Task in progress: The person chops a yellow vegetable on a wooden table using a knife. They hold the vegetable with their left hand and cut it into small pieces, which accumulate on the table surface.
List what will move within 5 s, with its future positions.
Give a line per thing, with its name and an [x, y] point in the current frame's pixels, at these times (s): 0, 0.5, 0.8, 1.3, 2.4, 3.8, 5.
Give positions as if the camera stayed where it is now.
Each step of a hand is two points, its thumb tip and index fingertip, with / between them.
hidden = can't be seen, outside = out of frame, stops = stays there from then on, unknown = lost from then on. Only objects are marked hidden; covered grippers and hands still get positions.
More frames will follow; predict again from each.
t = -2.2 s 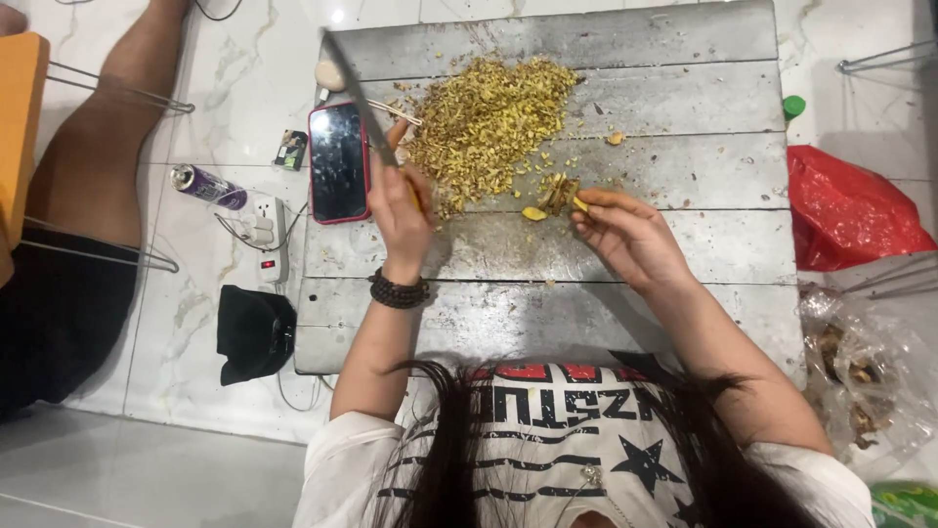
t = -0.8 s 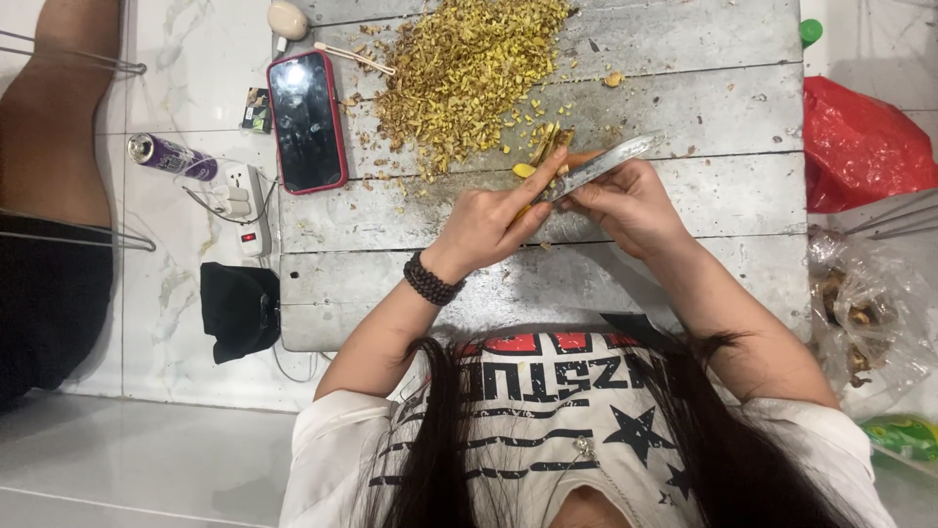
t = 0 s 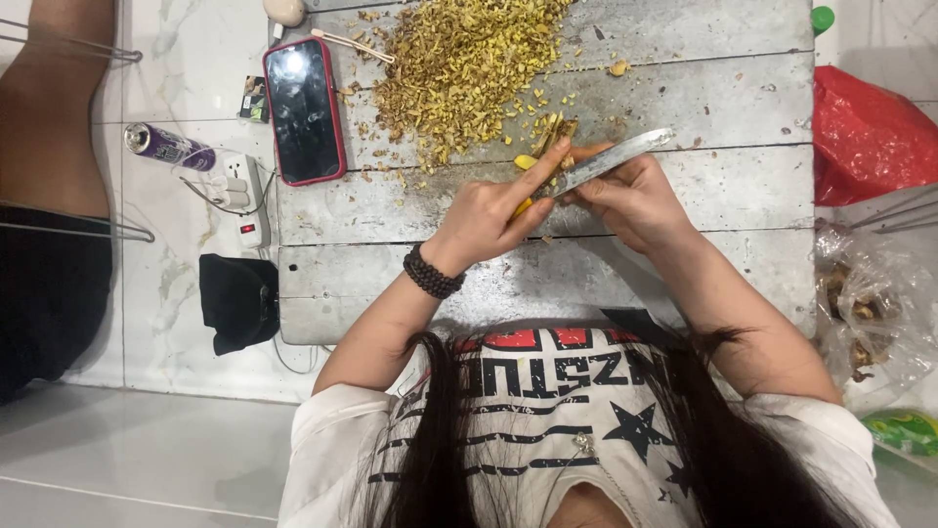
yellow-handled knife: [586, 172] [583, 170] [588, 155] [588, 169] [583, 171] [579, 145] [572, 161]
left hand: [548, 200]/[563, 142] [548, 201]/[566, 144] [544, 193]/[568, 145] [546, 199]/[567, 147] [540, 205]/[566, 152] [537, 185]/[560, 136] [532, 189]/[547, 127]
right hand: [582, 186]/[579, 159] [580, 183]/[578, 158] [579, 180]/[583, 163] [577, 183]/[580, 160] [562, 192]/[569, 161] [561, 172]/[570, 155] [563, 173]/[561, 144]

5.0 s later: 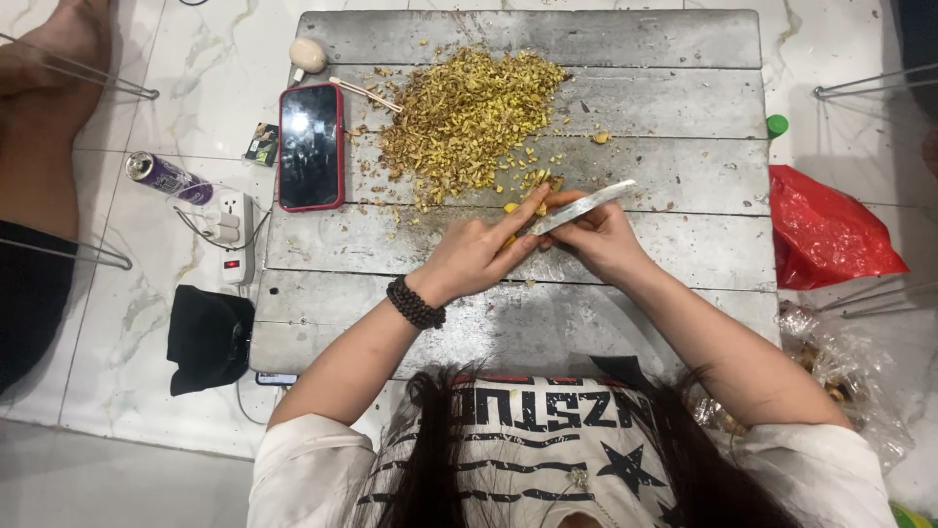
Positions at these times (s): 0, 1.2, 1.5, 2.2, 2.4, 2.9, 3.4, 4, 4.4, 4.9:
yellow-handled knife: [566, 214] [567, 204] [565, 188] [559, 197] [561, 190] [564, 214] [568, 212] [567, 207] [571, 206] [562, 192]

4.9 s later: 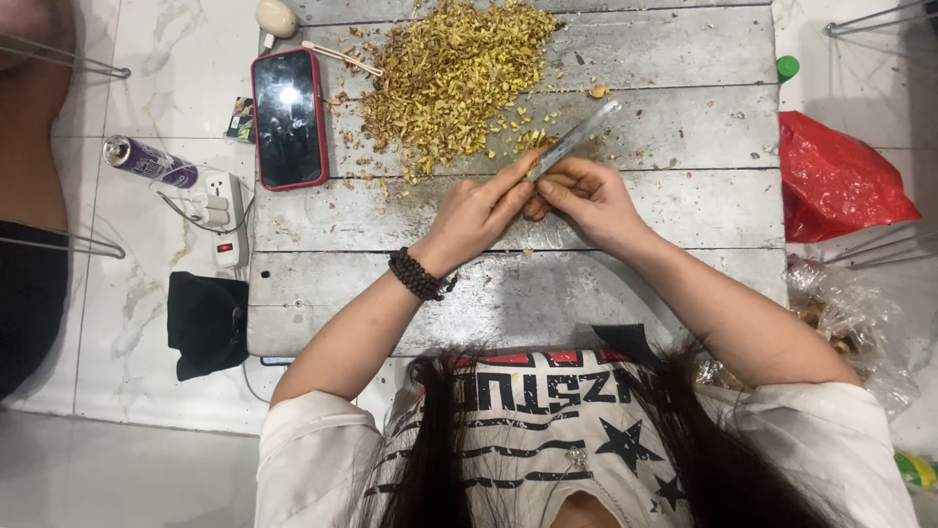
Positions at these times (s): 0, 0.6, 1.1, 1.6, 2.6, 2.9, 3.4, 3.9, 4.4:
yellow-handled knife: [555, 154] [566, 177] [559, 155] [567, 174] [558, 164] [567, 166] [566, 156] [570, 175] [565, 180]
left hand: [520, 186]/[537, 145] [527, 201]/[545, 154] [529, 194]/[548, 157] [534, 204]/[541, 144] [527, 192]/[530, 134] [532, 197]/[537, 139] [529, 192]/[542, 145] [534, 200]/[544, 144] [535, 200]/[551, 152]
right hand: [545, 186]/[536, 178] [546, 195]/[541, 186] [543, 190]/[539, 182] [549, 194]/[543, 172] [557, 179]/[549, 160] [556, 180]/[550, 153] [549, 182]/[544, 168] [562, 189]/[554, 163] [562, 190]/[555, 170]

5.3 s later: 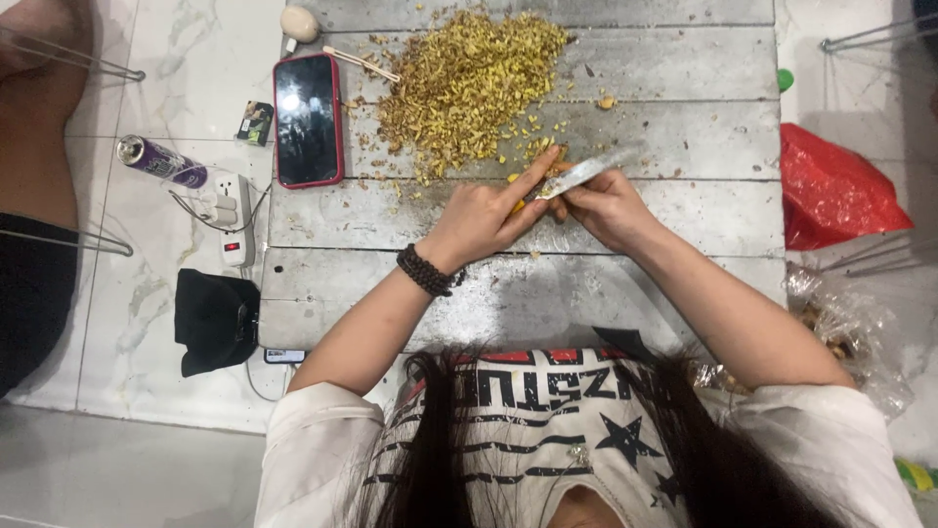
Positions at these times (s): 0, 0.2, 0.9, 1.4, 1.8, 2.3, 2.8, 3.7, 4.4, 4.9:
yellow-handled knife: [569, 179] [564, 180] [572, 181] [568, 165] [570, 162] [577, 182] [571, 164] [530, 128] [547, 146] [569, 175]
left hand: [540, 207]/[557, 152] [540, 199]/[556, 155] [536, 202]/[552, 152] [533, 194]/[550, 152] [534, 190]/[552, 147] [538, 201]/[553, 150] [533, 192]/[551, 148] [514, 161]/[503, 113] [523, 193]/[523, 161] [538, 206]/[544, 159]
right hand: [567, 191]/[559, 181] [564, 191]/[556, 178] [562, 192]/[557, 167] [563, 189]/[555, 179] [561, 184]/[558, 177] [566, 194]/[560, 170] [561, 185]/[553, 186] [558, 189]/[539, 165] [560, 180]/[551, 172] [571, 165]/[564, 154]

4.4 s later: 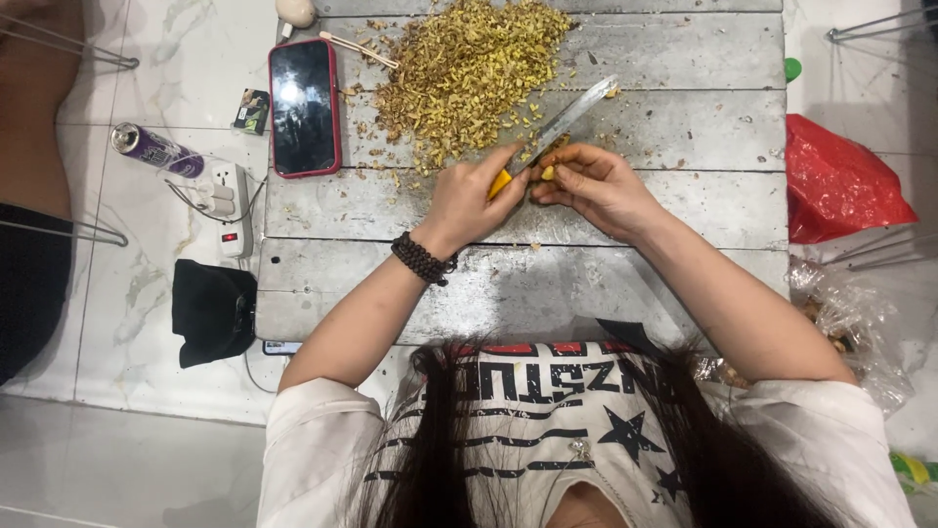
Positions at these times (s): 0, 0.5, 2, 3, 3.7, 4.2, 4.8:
yellow-handled knife: [548, 135] [571, 164] [561, 171] [247, 44] [569, 180] [578, 170] [581, 162]
small yellow vegetable piece: [548, 173] hidden hidden [570, 162] [569, 152] [568, 158] hidden
left hand: [524, 183]/[524, 150] [539, 196]/[545, 148] [537, 200]/[553, 140] [199, 64]/outside [527, 205]/[530, 124] [541, 190]/[557, 132] [545, 185]/[563, 132]
right hand: [561, 170]/[552, 162] [573, 154]/[566, 143] [555, 188]/[552, 171] [575, 174]/[568, 144] [569, 180]/[572, 134] [569, 184]/[572, 143] [565, 176]/[575, 144]

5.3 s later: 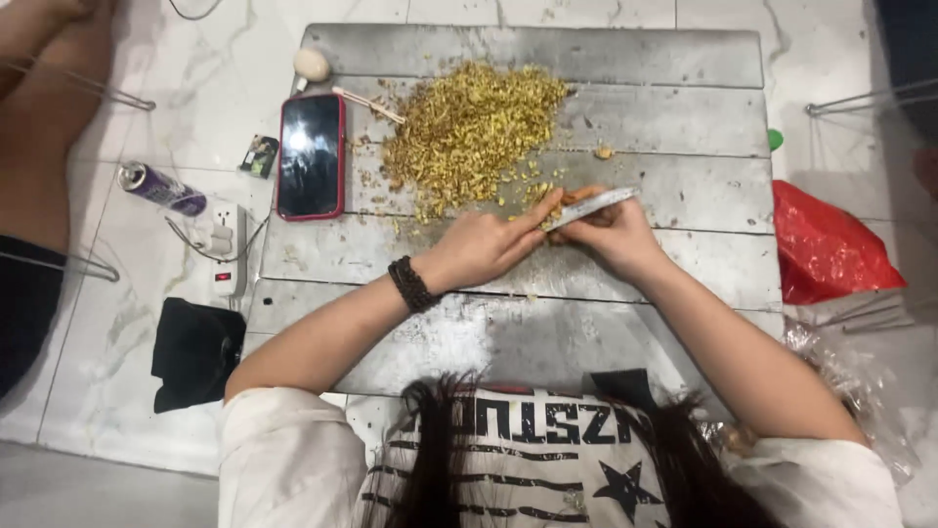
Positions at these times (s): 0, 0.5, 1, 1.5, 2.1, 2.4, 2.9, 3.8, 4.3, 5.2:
yellow-handled knife: [573, 211] [579, 209] [569, 184] [578, 217] [577, 220] [575, 219] [577, 221] [577, 221] [579, 209] [571, 207]
left hand: [540, 239]/[564, 195] [547, 233]/[568, 189] [535, 215]/[549, 173] [543, 236]/[558, 183] [543, 240]/[556, 184] [542, 237]/[556, 184] [543, 241]/[557, 185] [538, 240]/[557, 189] [543, 232]/[559, 186] [541, 229]/[558, 182]

